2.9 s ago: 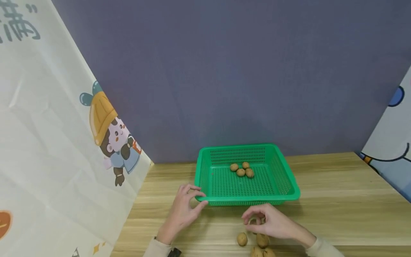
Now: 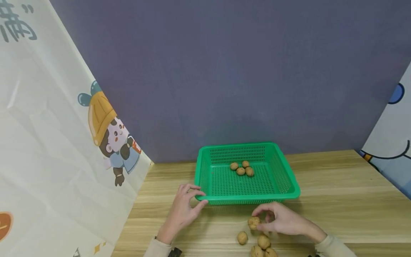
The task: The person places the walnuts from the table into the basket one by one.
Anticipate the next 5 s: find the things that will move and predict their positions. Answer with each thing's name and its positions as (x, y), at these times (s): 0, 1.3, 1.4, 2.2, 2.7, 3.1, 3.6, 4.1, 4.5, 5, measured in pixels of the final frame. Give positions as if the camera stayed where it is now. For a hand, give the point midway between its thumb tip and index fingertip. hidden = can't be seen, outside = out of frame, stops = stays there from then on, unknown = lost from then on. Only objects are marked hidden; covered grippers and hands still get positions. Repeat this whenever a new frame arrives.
brown walnut: (254, 223) (253, 199) (251, 195) (238, 158) (239, 150) (243, 153) (243, 157) (244, 160) (241, 162) (239, 164)
right hand: (258, 224) (257, 201) (256, 196) (242, 159) (242, 150) (246, 153) (246, 156) (247, 160) (244, 162) (242, 164)

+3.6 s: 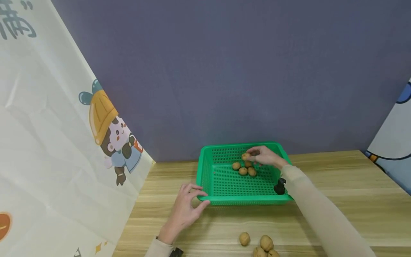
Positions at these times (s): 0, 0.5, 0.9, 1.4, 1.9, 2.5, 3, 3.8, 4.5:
brown walnut: (246, 157) (246, 160) (244, 162) stops
right hand: (249, 156) (250, 160) (246, 162) (244, 164) (244, 160) (242, 159) (255, 203) (267, 239) (270, 242)

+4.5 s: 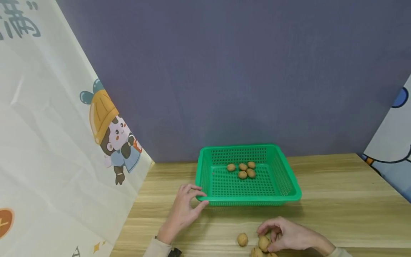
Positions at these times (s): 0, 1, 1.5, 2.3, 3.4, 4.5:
brown walnut: (264, 243) (262, 240) (261, 219) (241, 164) (237, 166) (235, 172)
right hand: (267, 244) (266, 241) (264, 220) (245, 166) (239, 165) (237, 167)

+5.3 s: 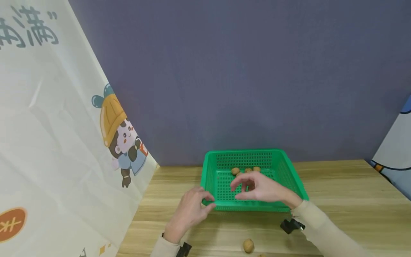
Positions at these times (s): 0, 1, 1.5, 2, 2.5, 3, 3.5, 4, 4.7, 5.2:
small brown walnut: (248, 246) (247, 245) (248, 244) (248, 245) (249, 230) (246, 211) (239, 177) (236, 158) (245, 164) (240, 165)
right hand: (236, 195) (248, 244) (250, 249) (250, 249) (252, 235) (249, 213) (242, 180) (239, 158) (246, 164) (246, 167)

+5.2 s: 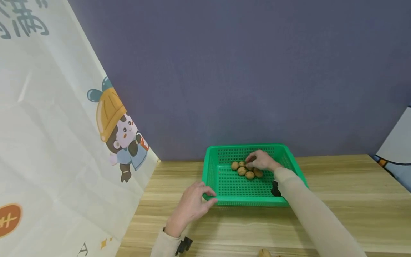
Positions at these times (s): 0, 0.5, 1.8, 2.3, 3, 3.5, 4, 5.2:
brown walnut: (264, 253) (264, 253) (264, 253) (264, 253) (264, 253) (265, 254) (266, 254) (262, 200)
right hand: (248, 164) (246, 159) (251, 202) (259, 236) (267, 252) outside outside (267, 201)

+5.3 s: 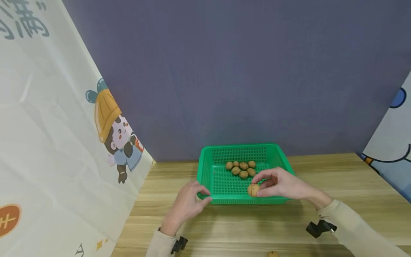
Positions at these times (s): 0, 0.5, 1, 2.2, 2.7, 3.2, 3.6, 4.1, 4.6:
brown walnut: (254, 190) (243, 160) (243, 152) (229, 173) stops
right hand: (258, 191) (247, 159) (245, 152) (229, 171) (230, 172) (230, 162) (230, 175) (237, 204) (252, 235)

